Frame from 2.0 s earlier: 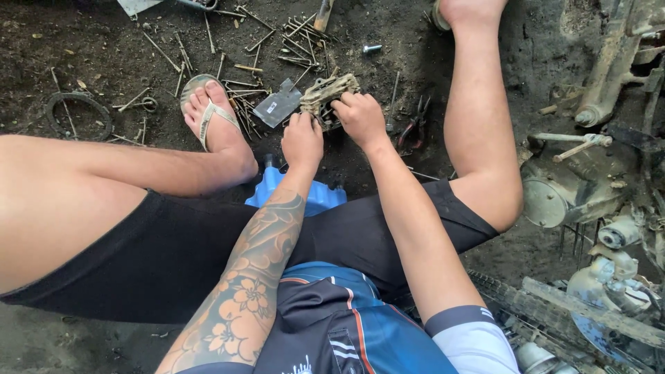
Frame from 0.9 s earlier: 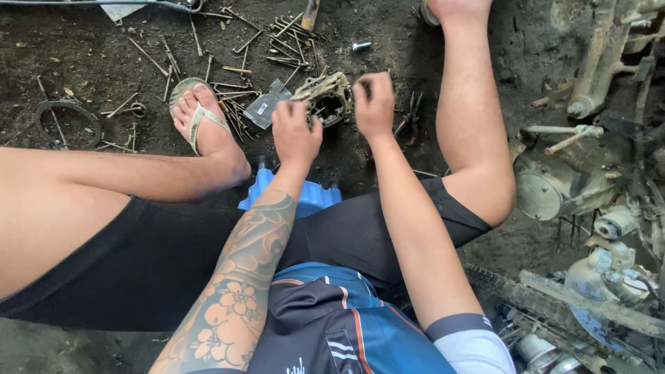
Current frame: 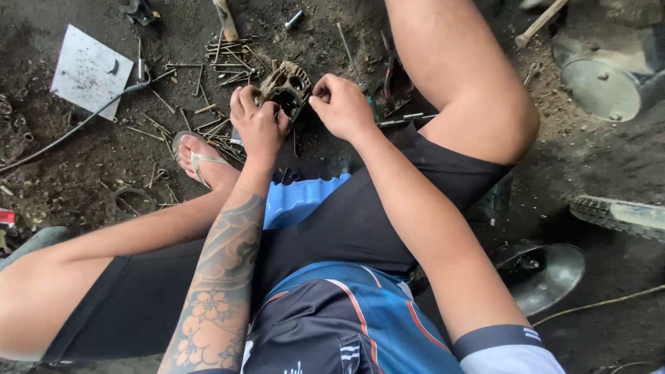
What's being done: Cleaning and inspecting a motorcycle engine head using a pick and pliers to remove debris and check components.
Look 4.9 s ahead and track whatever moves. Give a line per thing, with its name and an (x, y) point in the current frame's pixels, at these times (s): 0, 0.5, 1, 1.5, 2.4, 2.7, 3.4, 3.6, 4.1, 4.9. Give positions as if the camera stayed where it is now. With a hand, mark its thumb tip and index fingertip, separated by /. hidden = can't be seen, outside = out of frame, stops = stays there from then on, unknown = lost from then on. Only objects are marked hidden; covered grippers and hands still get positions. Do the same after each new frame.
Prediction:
dirty metal engine cylinder head: (285, 91) (283, 92) (279, 101) stops
left hand: (278, 115)/(272, 114) (277, 122)/(271, 118) (268, 142)/(260, 134) (277, 137)/(272, 133) (279, 131)/(276, 129) (280, 130)/(277, 129) (276, 134)/(275, 131) (284, 130)/(280, 127) (289, 127)/(273, 132) (287, 130)/(270, 133)
right hand: (313, 101)/(315, 96) (310, 116)/(311, 111) (293, 137)/(285, 111) (290, 141)/(278, 112) (286, 128)/(291, 105) (293, 121)/(295, 104) (284, 136)/(281, 112) (289, 123)/(291, 99) (293, 118)/(296, 96) (284, 110)/(301, 104)

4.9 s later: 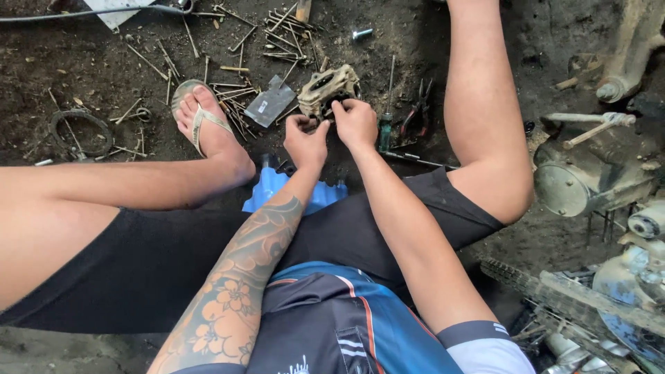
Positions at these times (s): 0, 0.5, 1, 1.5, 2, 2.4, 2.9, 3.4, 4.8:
dirty metal engine cylinder head: (327, 92) (333, 89) (289, 153) (303, 251) (311, 264) (308, 255) (294, 238) (262, 202) (304, 259)
left hand: (322, 122)/(303, 119) (318, 126)/(310, 80) (265, 189)/(280, 123) (267, 295)/(277, 245) (277, 308)/(283, 258) (276, 298)/(280, 243) (273, 282)/(259, 229) (252, 236)/(231, 175) (288, 307)/(279, 202)
right hand: (332, 104)/(341, 104) (336, 109)/(337, 97) (304, 158)/(311, 147) (320, 257)/(318, 228) (323, 272)/(323, 249) (326, 264)/(323, 244) (309, 241)/(311, 230) (312, 233)/(289, 147) (326, 305)/(341, 230)

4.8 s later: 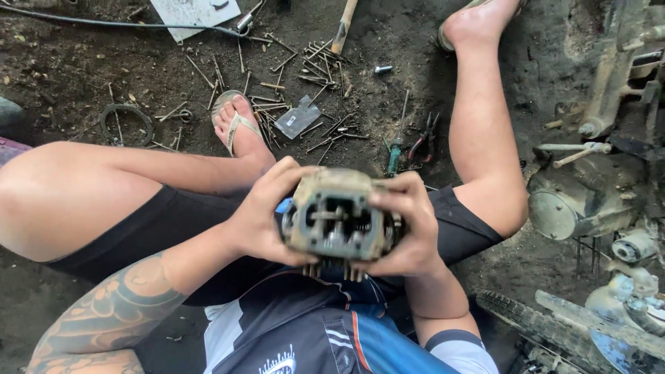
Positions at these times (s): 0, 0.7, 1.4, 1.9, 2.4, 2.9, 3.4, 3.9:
dirty metal engine cylinder head: (339, 220) (352, 260) (328, 197) (319, 200) (330, 211) (329, 216) (334, 218) (328, 215)
left hand: (322, 259)/(323, 171) (305, 320)/(320, 328) (327, 209)/(314, 159) (316, 209)/(306, 159) (313, 234)/(314, 160) (319, 241)/(312, 168) (315, 260)/(305, 191) (321, 252)/(302, 187)
right hand: (352, 266)/(373, 198) outside (339, 214)/(351, 163) (323, 223)/(344, 171) (326, 246)/(358, 206) (326, 255)/(357, 216) (348, 265)/(364, 238) (330, 249)/(343, 218)

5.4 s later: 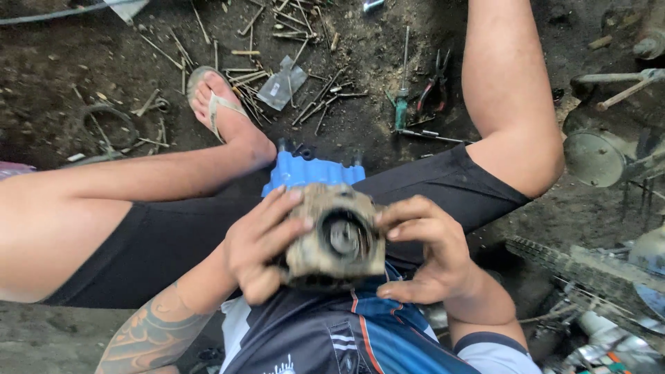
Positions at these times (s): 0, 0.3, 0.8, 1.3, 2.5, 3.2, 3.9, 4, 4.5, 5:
dirty metal engine cylinder head: (330, 236) (322, 271) (321, 278) (332, 244) (341, 220) (336, 203) (331, 188) stops
left hand: (277, 256)/(303, 232) (254, 323)/(287, 296) (279, 327)/(301, 303) (284, 267)/(293, 236) (304, 231)/(301, 225) (302, 223)/(298, 202) (293, 196)/(288, 180) stops
right hand: (372, 302)/(387, 244) (363, 339)/(346, 276) (357, 288)/(360, 271) (406, 269)/(353, 172) (379, 221)/(347, 181) (357, 212)/(353, 170) (337, 202)/(352, 167) (336, 204)/(353, 168) (332, 215)/(353, 173) (334, 214)/(354, 172)

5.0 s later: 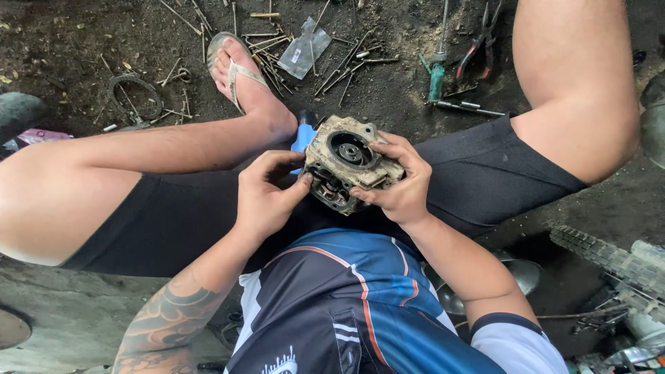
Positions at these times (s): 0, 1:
right hand: (349, 193)/(374, 146) (372, 183)/(378, 144)

